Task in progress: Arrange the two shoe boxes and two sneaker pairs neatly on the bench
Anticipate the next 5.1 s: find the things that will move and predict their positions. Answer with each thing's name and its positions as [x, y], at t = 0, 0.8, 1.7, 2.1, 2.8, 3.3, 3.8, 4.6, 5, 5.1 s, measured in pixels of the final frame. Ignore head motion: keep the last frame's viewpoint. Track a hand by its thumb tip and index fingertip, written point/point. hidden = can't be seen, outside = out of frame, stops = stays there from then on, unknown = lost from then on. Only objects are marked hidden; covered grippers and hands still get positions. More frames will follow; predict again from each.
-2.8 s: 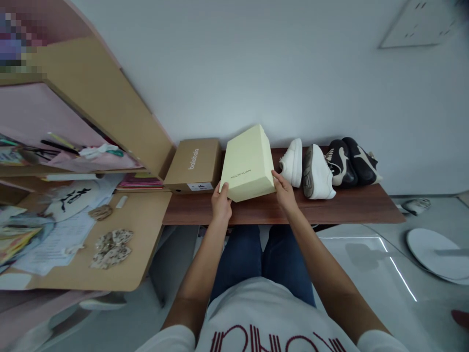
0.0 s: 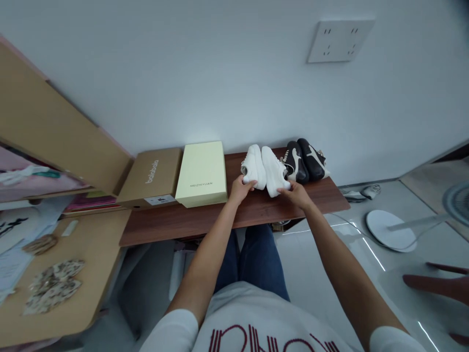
white sneaker: [254, 167] [241, 163] [239, 167] stops
white sneaker: [274, 171] [263, 163] [258, 167] stops
left hand: [257, 182]/[250, 182] [250, 183]/[248, 180] [251, 183]/[246, 177] [282, 180]/[279, 176] [300, 179]/[296, 176] [300, 175]/[299, 172] [300, 177]/[300, 171] [222, 254]/[227, 253] [183, 219]/[188, 213] [215, 207]/[217, 198]
right hand: [277, 190]/[281, 190] [263, 181]/[265, 177] [259, 181]/[260, 177] [292, 170]/[293, 168] [316, 173]/[318, 167] [310, 173]/[310, 167] [309, 173]/[309, 169] [256, 237]/[250, 233] [260, 202]/[259, 193] [260, 191]/[262, 181]

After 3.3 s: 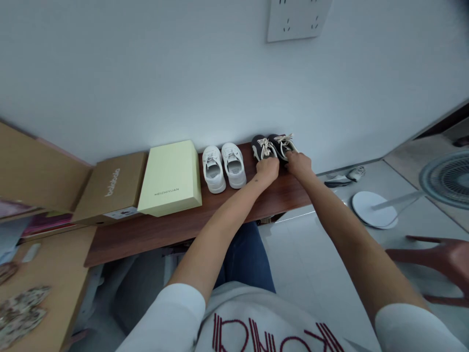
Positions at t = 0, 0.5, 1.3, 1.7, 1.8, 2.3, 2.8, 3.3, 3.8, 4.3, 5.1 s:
pale yellow shoe box: [171, 178] [171, 178] [171, 178] [171, 178] [171, 178] [171, 178] [171, 178] [171, 178] [171, 178] [170, 180] [189, 181]
white sneaker: [213, 169] [213, 169] [213, 169] [213, 169] [213, 169] [223, 162] [222, 169] stops
white sneaker: [234, 165] [234, 165] [234, 165] [234, 165] [234, 165] [250, 167] stops
black sneaker with cream stripe: [264, 153] [264, 154] [258, 159] [258, 159] [258, 159] [258, 159] [261, 154] [278, 153] [275, 163] stops
black sneaker with cream stripe: [284, 150] [283, 149] [273, 157] [273, 157] [273, 157] [273, 157] [283, 151] [298, 146] [295, 157] stops
left hand: [276, 170]/[275, 165] [276, 171]/[277, 164] [195, 264]/[203, 260] [142, 235]/[151, 226] [178, 218]/[181, 206] [215, 172]/[221, 172] [266, 179]/[264, 164] [276, 162]/[277, 161] [206, 221]/[194, 207] [170, 216]/[147, 207] [169, 204]/[173, 194]
right hand: [287, 166]/[287, 160] [285, 166]/[286, 161] [231, 241]/[226, 237] [232, 204]/[232, 194] [233, 191]/[235, 181] [252, 179]/[258, 181] [289, 167]/[296, 161] [310, 156]/[302, 160] [291, 172]/[301, 165] [195, 194]/[196, 190] [205, 194]/[218, 185]

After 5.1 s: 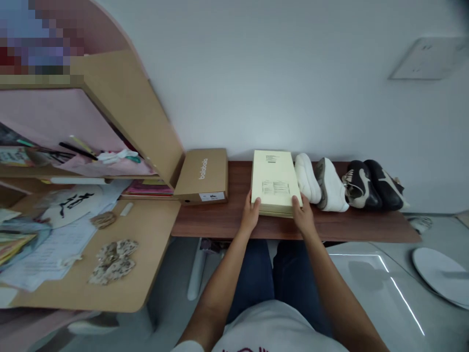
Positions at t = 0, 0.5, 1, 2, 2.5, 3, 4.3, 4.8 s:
brown cardboard shoe box: [202, 176] [203, 173] [211, 164] [215, 174] stops
right hand: [294, 197]/[296, 193] [218, 192]/[224, 180] [226, 186]/[227, 182] [232, 191]/[238, 186] [234, 213]/[239, 201] [245, 268]/[239, 265] [236, 196]/[240, 183] [230, 174]/[245, 168]

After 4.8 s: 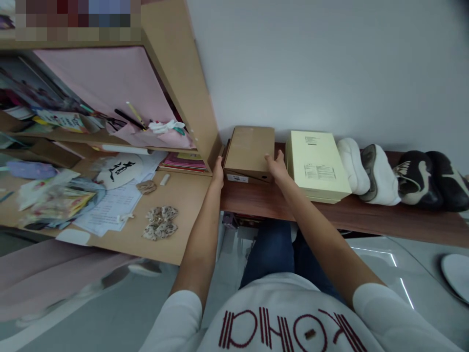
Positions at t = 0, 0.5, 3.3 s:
right hand: [265, 154]/[279, 150] [264, 156]/[267, 156] [262, 167]/[257, 170]

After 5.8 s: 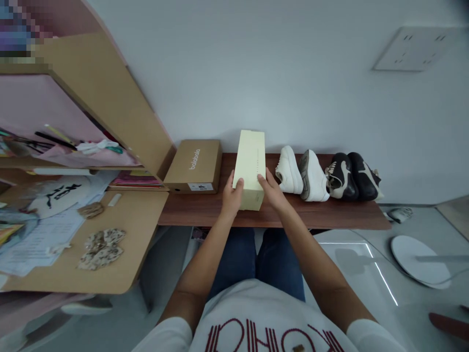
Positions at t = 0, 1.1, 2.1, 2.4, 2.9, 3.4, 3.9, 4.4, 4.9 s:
white sneaker: [289, 171] [289, 171] [289, 171] [289, 171] [289, 171] [289, 171] [288, 169] [282, 168] [276, 168]
white sneaker: [314, 178] [314, 178] [314, 178] [314, 178] [314, 178] [311, 176] [310, 173] [301, 169] [296, 169]
left hand: [240, 179]/[236, 172] [228, 187]/[223, 178] [225, 185]/[222, 179] [222, 179]/[221, 178] [261, 193]/[252, 182] [290, 189]/[279, 181] [295, 187]/[289, 180] [291, 187]/[292, 183] [287, 185]/[286, 182]
right hand: [259, 175]/[259, 165] [276, 181]/[264, 185] [259, 184]/[256, 185] [260, 179]/[256, 181] [306, 183]/[296, 182] [314, 194]/[317, 191] [312, 188]/[318, 186] [299, 187]/[302, 182] [294, 185]/[296, 181]

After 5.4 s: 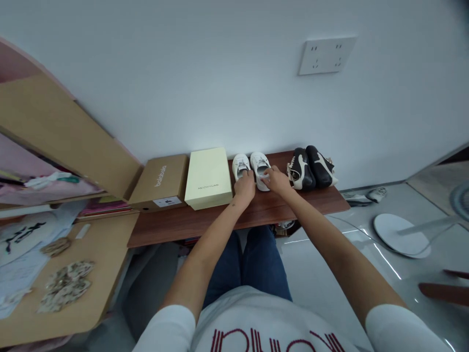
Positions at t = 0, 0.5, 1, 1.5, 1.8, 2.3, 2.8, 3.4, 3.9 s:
black sneaker with cream stripe: [300, 170] [300, 168] [294, 165] [287, 161] [289, 161] [289, 160] [289, 165] stops
black sneaker with cream stripe: [321, 166] [320, 165] [314, 162] [307, 159] stops
left hand: [254, 184]/[252, 176] [302, 189]/[295, 179] [303, 185]/[299, 183] [300, 178]/[299, 175] [301, 178]/[301, 176] [300, 178]/[299, 173] [275, 198]/[280, 187] [210, 257]/[212, 246] [214, 200]/[186, 190]
right hand: [263, 180]/[265, 176] [320, 173]/[329, 167] unknown

